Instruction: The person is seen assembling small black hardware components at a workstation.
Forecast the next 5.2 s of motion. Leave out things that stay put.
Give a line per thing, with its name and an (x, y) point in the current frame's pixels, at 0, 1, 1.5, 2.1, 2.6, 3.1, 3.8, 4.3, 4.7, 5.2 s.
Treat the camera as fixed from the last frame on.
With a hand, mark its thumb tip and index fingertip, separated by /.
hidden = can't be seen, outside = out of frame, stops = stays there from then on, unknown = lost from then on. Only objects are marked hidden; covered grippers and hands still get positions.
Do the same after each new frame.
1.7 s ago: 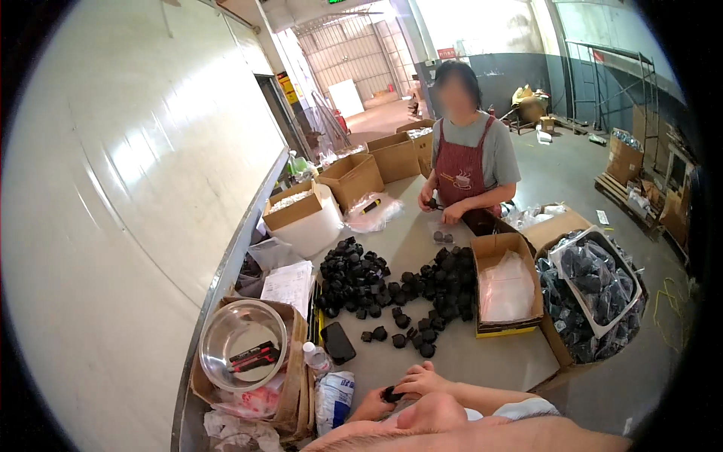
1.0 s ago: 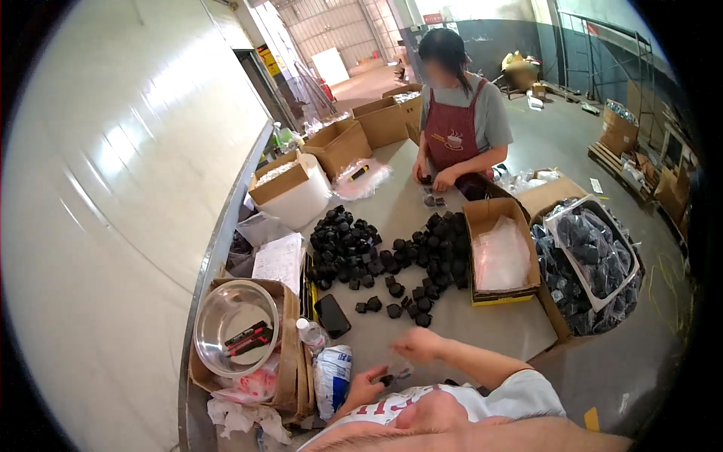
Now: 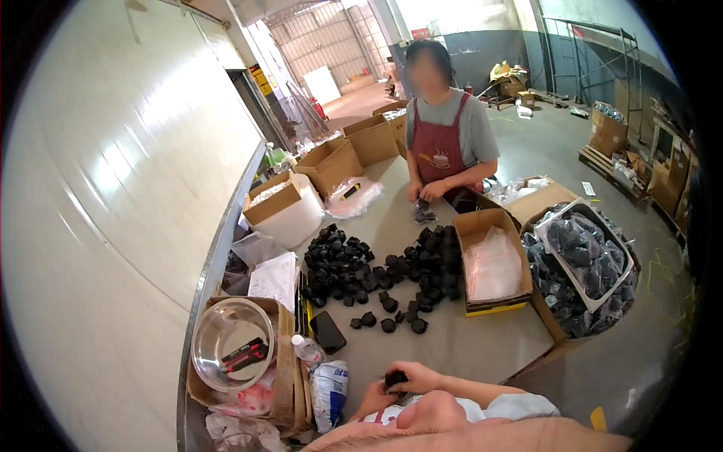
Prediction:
clear zip bag: (398, 394) (375, 352) (388, 346) (398, 367) (408, 371) (409, 375) (403, 388) (483, 319) hidden hidden
black caster wheel: (391, 385) (376, 357) (377, 362) hidden hidden (409, 380) (400, 389) (478, 325) hidden hidden
black caster wheel: (395, 380) (426, 365) (427, 328) (398, 362) (405, 371) (416, 375) (408, 387) (492, 320) hidden hidden
left hand: (395, 398)/(398, 387) (369, 362)/(366, 341) (377, 353)/(383, 333) (401, 372)/(404, 355) (409, 377)/(408, 357) (392, 383)/(393, 377) (395, 381)/(383, 383) (383, 372)/(371, 373) (394, 379)/(390, 378) (391, 382)/(390, 382)
right hand: (392, 387)/(389, 374) (424, 369)/(424, 348) (420, 341)/(423, 316) (404, 370)/(396, 356) (415, 381)/(415, 377) (424, 369)/(426, 365) (413, 381)/(414, 376) (508, 304)/(512, 302) (545, 255)/(547, 254) (490, 277)/(491, 275)

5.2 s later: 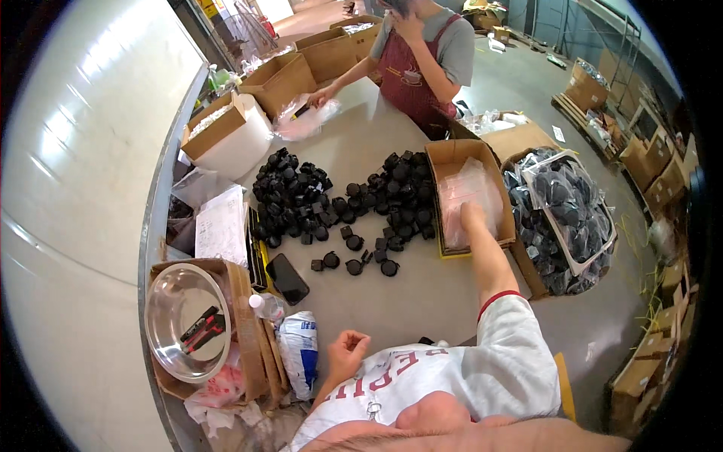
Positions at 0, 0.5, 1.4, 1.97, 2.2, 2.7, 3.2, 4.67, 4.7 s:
clear zip bag: hidden (388, 302) (374, 339) (375, 348) (362, 332) (368, 322) stops
black caster wheel: (389, 267) (389, 267) (389, 267) (389, 267) (389, 267) (388, 286) (375, 318) (366, 329) (366, 330)
left hand: (367, 340)/(365, 339) (377, 318)/(386, 320) (382, 341)/(382, 338) (360, 333)/(357, 336) (345, 333)/(345, 333) (352, 331)/(358, 318) (375, 335)/(371, 317) (365, 337)/(362, 314) (363, 336)/(361, 314)
right hand: (464, 215)/(465, 212) (409, 314)/(390, 315) (390, 338)/(386, 332) (386, 349)/(382, 344) (390, 314)/(383, 304) (391, 298)/(388, 276) (379, 323)/(374, 302) (399, 256)/(392, 245) (401, 259)/(393, 249)

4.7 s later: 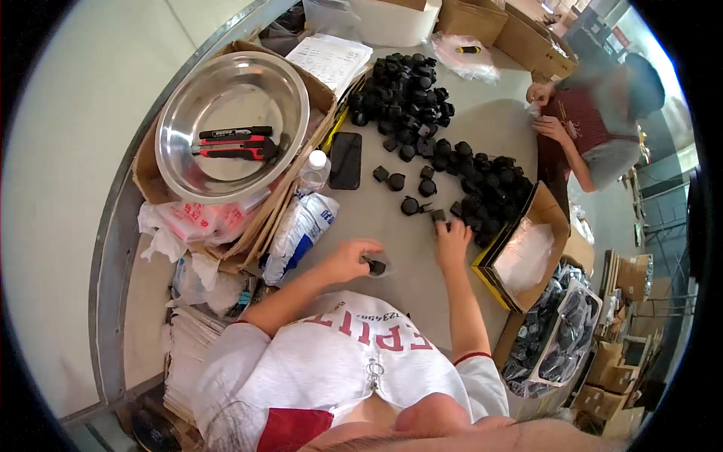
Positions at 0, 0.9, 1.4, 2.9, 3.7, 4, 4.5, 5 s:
clear zip bag: (378, 266) (379, 269) (378, 282) (381, 298) hidden hidden hidden hidden
black caster wheel: (375, 267) (376, 273) hidden (391, 302) hidden hidden hidden hidden
black caster wheel: (442, 219) (383, 265) (374, 275) (396, 305) hidden hidden hidden hidden
clear zip bag: hidden hidden hidden hidden hidden hidden (474, 269) (375, 273)
left hand: (366, 269)/(380, 248) (376, 274)/(384, 253) (373, 279)/(384, 262) (372, 271)/(352, 269) (379, 282)/(382, 273) (371, 279)/(374, 267) (397, 283)/(401, 281) (379, 274)/(384, 278)
right hand: (441, 233)/(445, 221) (388, 274)/(394, 257) (381, 283)/(376, 270) (409, 301)/(413, 297) (517, 267)/(523, 269) (492, 255)/(498, 250) (451, 269)/(452, 265) (388, 295)/(389, 286)

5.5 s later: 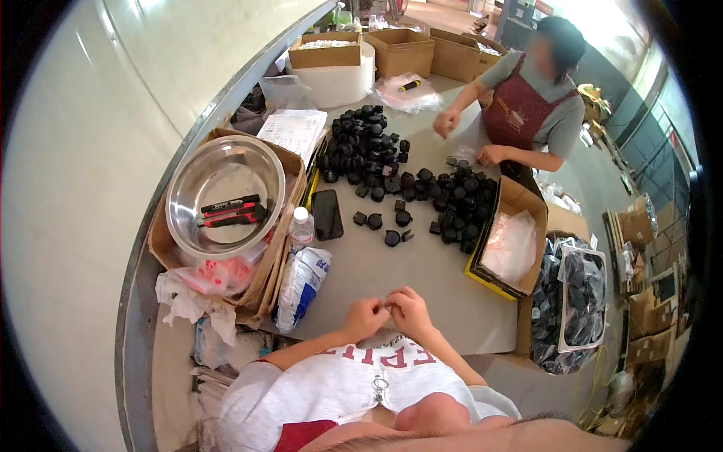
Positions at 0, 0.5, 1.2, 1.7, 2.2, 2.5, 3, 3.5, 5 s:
clear zip bag: (385, 313) (368, 303) (377, 290) (377, 293) (382, 294) (374, 279) (373, 292) (372, 294) (387, 294)
black caster wheel: (392, 237) (392, 237) (399, 249) (385, 285) (382, 292) (375, 284) (372, 292) (367, 294) (380, 298)
black caster wheel: (402, 217) (402, 217) (402, 217) (402, 217) (402, 217) (402, 214) (391, 261) (372, 287) (392, 289)
left hand: (389, 311)/(387, 310) (352, 286)/(351, 281) (364, 290)/(372, 281) (377, 298)/(383, 278) (382, 305)/(391, 286) (362, 295)/(375, 272) (365, 296)/(373, 278) (369, 300)/(378, 278) (371, 294)/(369, 291)
right hand: (394, 303)/(391, 302) (390, 302)/(385, 299) (401, 256)/(406, 237) (396, 294)/(395, 280) (395, 302)/(388, 300) (406, 224)/(405, 207) (394, 268)/(401, 243) (382, 292)/(379, 279) (410, 307)/(413, 303)

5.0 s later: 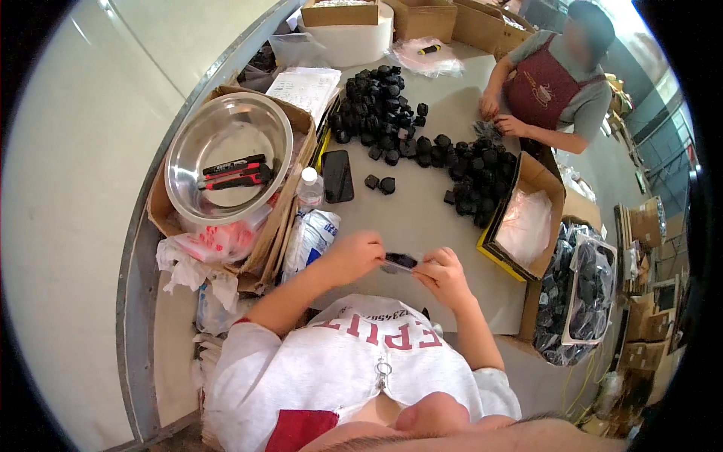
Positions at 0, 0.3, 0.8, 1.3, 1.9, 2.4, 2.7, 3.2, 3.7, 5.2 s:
clear zip bag: (396, 264) (390, 274) (391, 258) (380, 274) (389, 274) (389, 270) (394, 267) (392, 262) (391, 261) (391, 273)
black caster wheel: (389, 268) (375, 282) (377, 281) (379, 281) (389, 277) (381, 274) (383, 271) (386, 266) (383, 264) hidden
black caster wheel: (402, 260) (392, 274) (386, 269) (380, 264) (391, 268) (394, 269) (394, 266) (396, 260) (397, 261) hidden
left hand: (380, 263)/(378, 260) (379, 271)/(378, 265) (383, 264)/(382, 260) (371, 264)/(370, 259) (380, 270)/(384, 266) (387, 259)/(388, 256) (391, 256)/(387, 256) (390, 251)/(385, 252) (389, 245)/(382, 247) (390, 261)/(381, 265)
right hand: (419, 280)/(422, 276) (413, 276)/(413, 269) (389, 273)/(385, 261) (387, 274)/(386, 265) (400, 277)/(399, 274) (405, 269)/(402, 265) (411, 264)/(403, 262) (400, 268)/(400, 254) (402, 263)/(404, 252) (395, 269)/(399, 263)

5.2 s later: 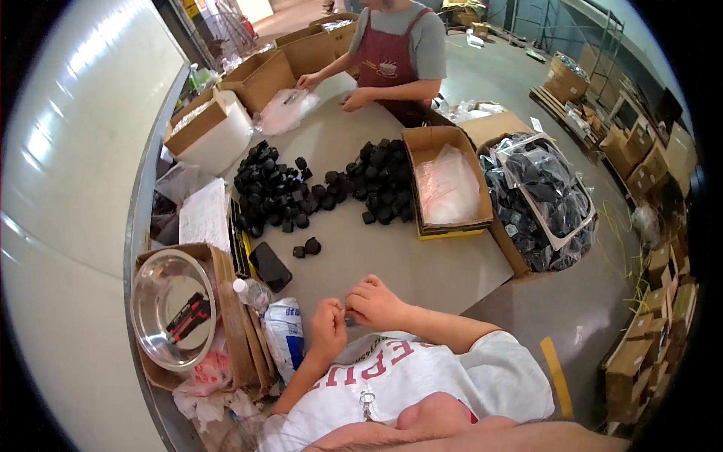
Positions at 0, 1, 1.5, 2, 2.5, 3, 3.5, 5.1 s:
clear zip bag: (350, 319) (345, 313) (486, 206) hidden hidden hidden hidden hidden
black caster wheel: hidden (333, 317) (483, 200) hidden hidden hidden hidden hidden
black caster wheel: hidden (346, 313) (489, 214) hidden hidden hidden hidden hidden
clear zip bag: hidden hidden hidden hidden hidden (400, 225) (343, 314) (367, 319)
left hand: (343, 311)/(337, 319) (319, 310)/(314, 322) (351, 311)/(344, 312) (362, 315)/(356, 313) (355, 322)/(349, 322) (375, 311)/(376, 308) (347, 311)/(356, 309) (351, 326)/(357, 320)
right hand: (353, 313)/(351, 306) (375, 309)/(374, 302) (500, 231)/(496, 220) (535, 194)/(544, 188) (433, 213)/(434, 202) (408, 246)/(405, 242) (361, 317)/(357, 312) (349, 282)/(337, 274)

